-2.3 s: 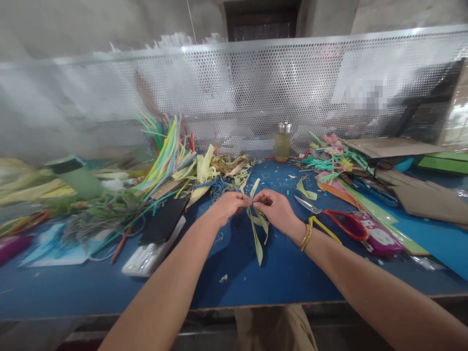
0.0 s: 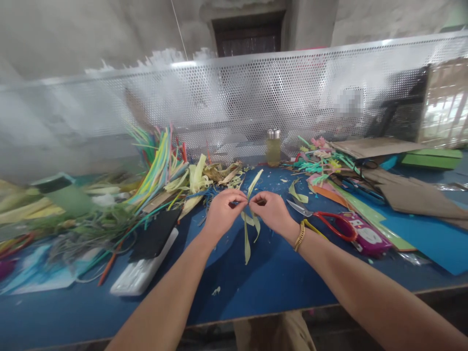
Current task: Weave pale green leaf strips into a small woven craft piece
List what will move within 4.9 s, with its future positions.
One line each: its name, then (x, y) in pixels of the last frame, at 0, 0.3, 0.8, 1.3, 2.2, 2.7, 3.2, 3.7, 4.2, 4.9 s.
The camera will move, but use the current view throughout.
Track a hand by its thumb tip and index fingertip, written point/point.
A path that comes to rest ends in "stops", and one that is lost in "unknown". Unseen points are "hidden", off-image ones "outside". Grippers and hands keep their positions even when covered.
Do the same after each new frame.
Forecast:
pale green woven leaf strips: (249, 206) (248, 205) (249, 203) (248, 202) (246, 204) (246, 203) (245, 202) (243, 199) (239, 232) (241, 230)
left hand: (246, 202)/(248, 204) (245, 203)/(248, 205) (246, 199)/(248, 201) (246, 199)/(248, 200) (243, 199)/(247, 200) (242, 199)/(246, 199) (244, 200)/(246, 201) (238, 207)/(241, 207) (232, 240)/(236, 241) (235, 240)/(240, 239)
right hand: (252, 207)/(251, 208) (252, 205)/(250, 207) (252, 197)/(252, 203) (250, 200)/(247, 200) (253, 201)/(250, 202) (251, 200)/(248, 201) (250, 203)/(245, 201) (244, 225)/(238, 225) (244, 240)/(242, 238) (244, 243)/(248, 233)

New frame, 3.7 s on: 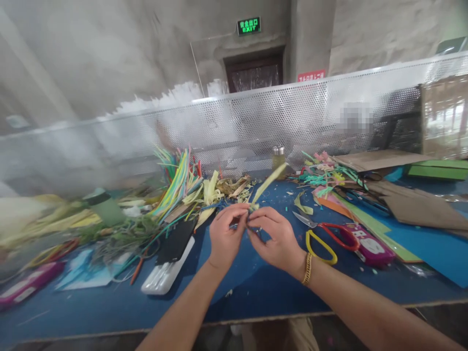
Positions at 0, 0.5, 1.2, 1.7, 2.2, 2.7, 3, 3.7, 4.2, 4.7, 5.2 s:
pale green woven leaf strips: (252, 209) (248, 237) (250, 236) (250, 238) (250, 236) (250, 237) (252, 236) (254, 234) (254, 235) (252, 238) (257, 232)
left hand: (247, 215)/(249, 216) (243, 244)/(246, 245) (245, 244)/(249, 243) (245, 244)/(248, 243) (246, 244)/(248, 245) (248, 244)/(249, 246) (249, 243)/(252, 236) (250, 240)/(253, 244) (252, 239)/(251, 243) (251, 242)/(247, 244) (255, 238)/(253, 238)
right hand: (252, 230)/(247, 229) (253, 244)/(251, 242) (253, 247)/(256, 238) (253, 247)/(255, 244) (255, 245)/(248, 243) (256, 248)/(250, 247) (257, 243)/(255, 245) (255, 241)/(255, 248) (257, 242)/(256, 247) (256, 247)/(254, 249) (259, 241)/(258, 243)

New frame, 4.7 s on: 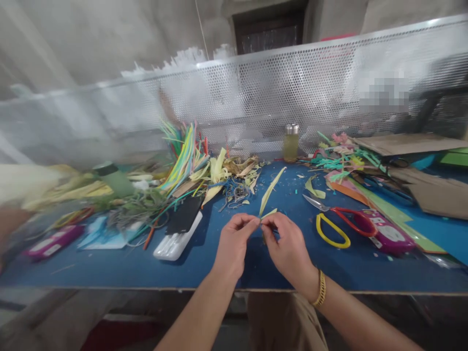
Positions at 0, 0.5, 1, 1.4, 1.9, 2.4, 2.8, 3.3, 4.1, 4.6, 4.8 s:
pale green woven leaf strips: (261, 216) (266, 211) (266, 206) (264, 211) (266, 216) (267, 218) (266, 218) (264, 214) (266, 215) stops
left hand: (260, 220)/(255, 222) (265, 216)/(261, 217) (265, 208)/(264, 211) (267, 210)/(265, 213) (267, 217)/(267, 220) (268, 220)/(266, 220) (267, 218)/(266, 217) (265, 211)/(264, 214) (267, 217)/(263, 217) stops
right hand: (265, 226)/(262, 228) (268, 220)/(267, 222) (270, 215)/(270, 220) (269, 216)/(270, 220) (274, 217)/(274, 222) (273, 216)/(272, 222) (274, 214)/(269, 220) (267, 217)/(266, 211) (271, 214)/(264, 212) (273, 215)/(274, 218) (273, 217)/(273, 221)

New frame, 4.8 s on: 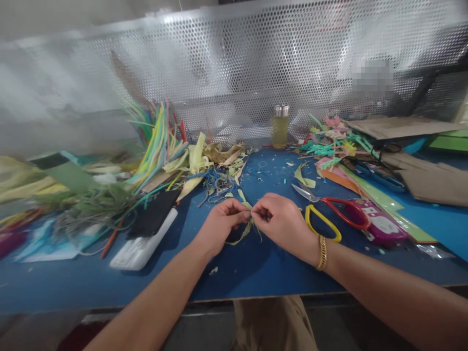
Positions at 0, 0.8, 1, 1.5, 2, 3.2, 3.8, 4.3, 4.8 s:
left hand: (254, 215)/(245, 215) (251, 217)/(244, 215) (250, 215)/(244, 214) (249, 212)/(242, 212) (249, 212)/(243, 212) (245, 210)/(249, 209) (243, 209)/(245, 205) (245, 208)/(244, 204) (244, 214)/(243, 211)
right hand: (258, 213)/(258, 218) (254, 216)/(252, 217) (253, 217)/(249, 214) (254, 215)/(248, 214) (254, 213)/(248, 212) (250, 209)/(250, 211) (254, 208)/(249, 208) (254, 204)/(256, 212) (262, 210)/(260, 214)

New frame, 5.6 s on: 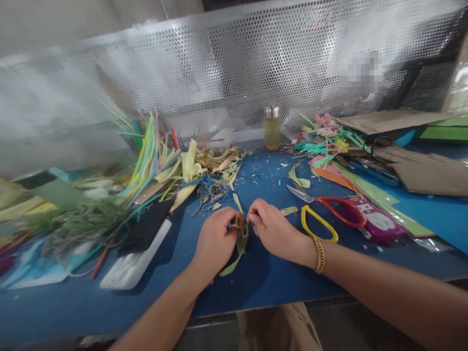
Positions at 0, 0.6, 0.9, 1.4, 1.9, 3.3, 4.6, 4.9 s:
pale green woven leaf strips: (242, 226) (246, 227) (246, 232) (244, 226) (248, 224) (242, 219) (244, 199) (246, 200)
left hand: (231, 232)/(243, 228) (241, 226)/(245, 232) (244, 222)/(241, 233) (242, 215)/(238, 230) (248, 218)/(243, 227) (241, 206)/(244, 228) (248, 206)/(242, 206) (250, 208)/(243, 206)
right hand: (254, 216)/(252, 220) (255, 217)/(253, 222) (254, 218)/(252, 224) (254, 215)/(253, 221) (255, 215)/(254, 220) (253, 210)/(252, 216) (255, 203)/(250, 202) (255, 203)/(251, 198)

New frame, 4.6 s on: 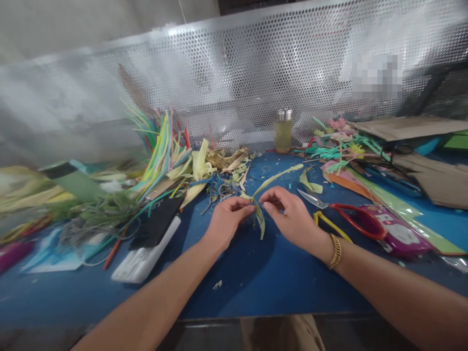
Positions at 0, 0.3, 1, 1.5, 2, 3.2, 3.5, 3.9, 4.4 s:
pale green woven leaf strips: (255, 201) (257, 202) (258, 204) (254, 200) (257, 200) (258, 207) (258, 211) (257, 212) (257, 208)
left hand: (259, 208)/(252, 207) (261, 210)/(253, 207) (260, 208)/(259, 210) (255, 204)/(253, 203) (260, 209)/(255, 204) (261, 208)/(259, 220) (258, 207)/(254, 217) (258, 207)/(250, 216) (257, 208)/(256, 205)
right hand: (267, 205)/(262, 204) (266, 206)/(262, 200) (262, 207)/(259, 208) (264, 203)/(252, 198) (276, 182)/(268, 183) (263, 207)/(264, 211) (262, 211)/(264, 214) (261, 213)/(267, 214) (264, 208)/(268, 213)

